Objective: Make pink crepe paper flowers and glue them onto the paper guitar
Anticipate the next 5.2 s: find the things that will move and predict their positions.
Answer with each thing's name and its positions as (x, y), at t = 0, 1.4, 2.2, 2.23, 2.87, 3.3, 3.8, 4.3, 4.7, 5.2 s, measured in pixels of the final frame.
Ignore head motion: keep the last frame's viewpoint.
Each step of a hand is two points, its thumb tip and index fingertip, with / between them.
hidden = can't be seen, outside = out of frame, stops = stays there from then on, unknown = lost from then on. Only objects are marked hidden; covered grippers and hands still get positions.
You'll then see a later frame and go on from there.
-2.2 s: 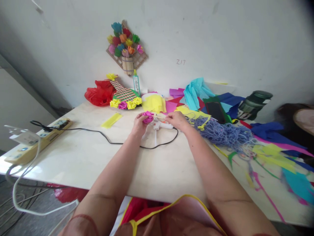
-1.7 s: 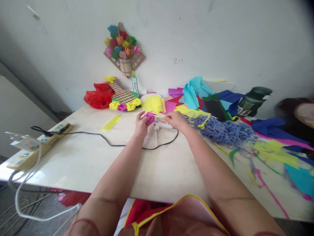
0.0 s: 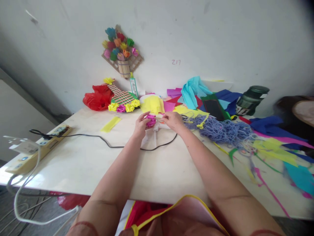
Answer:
left hand: (151, 120)/(149, 112) (152, 119)/(147, 112) (147, 116)/(142, 112) (147, 116)/(142, 112) (147, 116)/(143, 112) stops

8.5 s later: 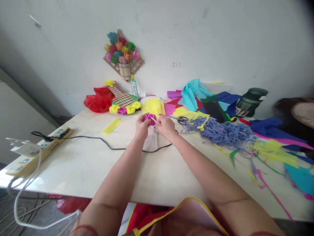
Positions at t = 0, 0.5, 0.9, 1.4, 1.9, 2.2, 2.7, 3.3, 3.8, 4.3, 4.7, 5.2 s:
left hand: (153, 119)/(149, 115) (151, 118)/(148, 115) (151, 118)/(149, 115) (152, 119)/(149, 116) (151, 118)/(146, 112) (148, 117)/(143, 113) (147, 117)/(142, 113) (148, 117)/(143, 113) (149, 117)/(144, 111) (148, 116)/(143, 115) stops
right hand: (157, 122)/(157, 124) (157, 122)/(157, 123) (158, 121)/(157, 123) (160, 121)/(158, 121) (161, 120)/(159, 121) (160, 121)/(160, 121) (160, 121)/(162, 121) (160, 124)/(162, 122) (161, 122)/(161, 122) (161, 122)/(162, 120) (162, 121)/(164, 120) (163, 120)/(165, 120)

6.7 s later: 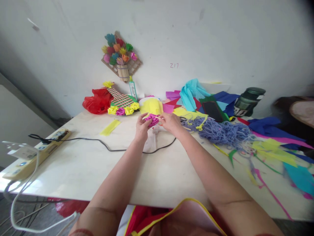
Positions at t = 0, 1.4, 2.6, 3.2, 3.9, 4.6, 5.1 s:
thin wooden stick: (159, 118) (159, 119) (159, 119) (159, 119) (160, 118) (173, 121) (184, 124)
left hand: (152, 119)/(147, 114) (153, 121)/(151, 114) (153, 122)/(153, 118) (154, 123)/(154, 117) (155, 123)/(154, 115) (155, 123)/(154, 117) (156, 124)/(155, 120)
right hand: (160, 119)/(160, 118) (160, 121)/(154, 118) (159, 123)/(154, 121) (156, 120)/(156, 119) (157, 119)/(158, 117) (158, 120)/(158, 122) (159, 121)/(159, 122)

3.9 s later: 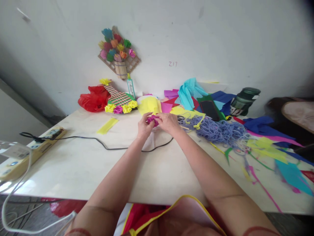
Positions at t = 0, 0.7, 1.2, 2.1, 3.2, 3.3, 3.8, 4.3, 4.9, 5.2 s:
pink crepe paper flower: (153, 121) (153, 122) (153, 123) (152, 121) (151, 121) (151, 121) (148, 118) (148, 115) (155, 120) (157, 123)
thin wooden stick: (158, 117) (172, 120) (182, 122) hidden (181, 124) (181, 124) (157, 116) (160, 113) (164, 109) (163, 113)
left hand: (153, 122)/(153, 114) (153, 122)/(153, 116) (154, 122)/(153, 118) (153, 122)/(154, 117) (153, 122)/(149, 113) (153, 122)/(149, 113) (148, 117)/(140, 112) (147, 117)/(140, 113) (153, 120)/(148, 114) (157, 123)/(154, 118)

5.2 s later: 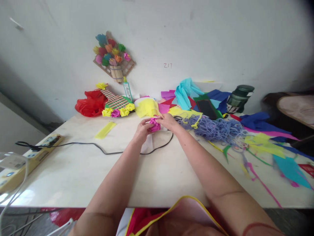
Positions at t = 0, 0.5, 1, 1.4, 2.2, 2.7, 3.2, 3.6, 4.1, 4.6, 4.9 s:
pink crepe paper flower: (155, 125) (148, 121) (147, 120) (147, 121) (147, 121) (147, 121) (147, 121) (147, 121) (149, 122) stops
thin wooden stick: (160, 114) (159, 115) (156, 117) (156, 118) (156, 119) stops
left hand: (154, 124)/(152, 119) (148, 121)/(145, 118) (147, 120)/(142, 117) (147, 121)/(140, 116) (147, 121)/(140, 116) (148, 121)/(141, 117) (148, 121)/(141, 117) (149, 121)/(142, 117) (150, 121)/(144, 116) (150, 122)/(147, 118) (150, 122)/(148, 118)

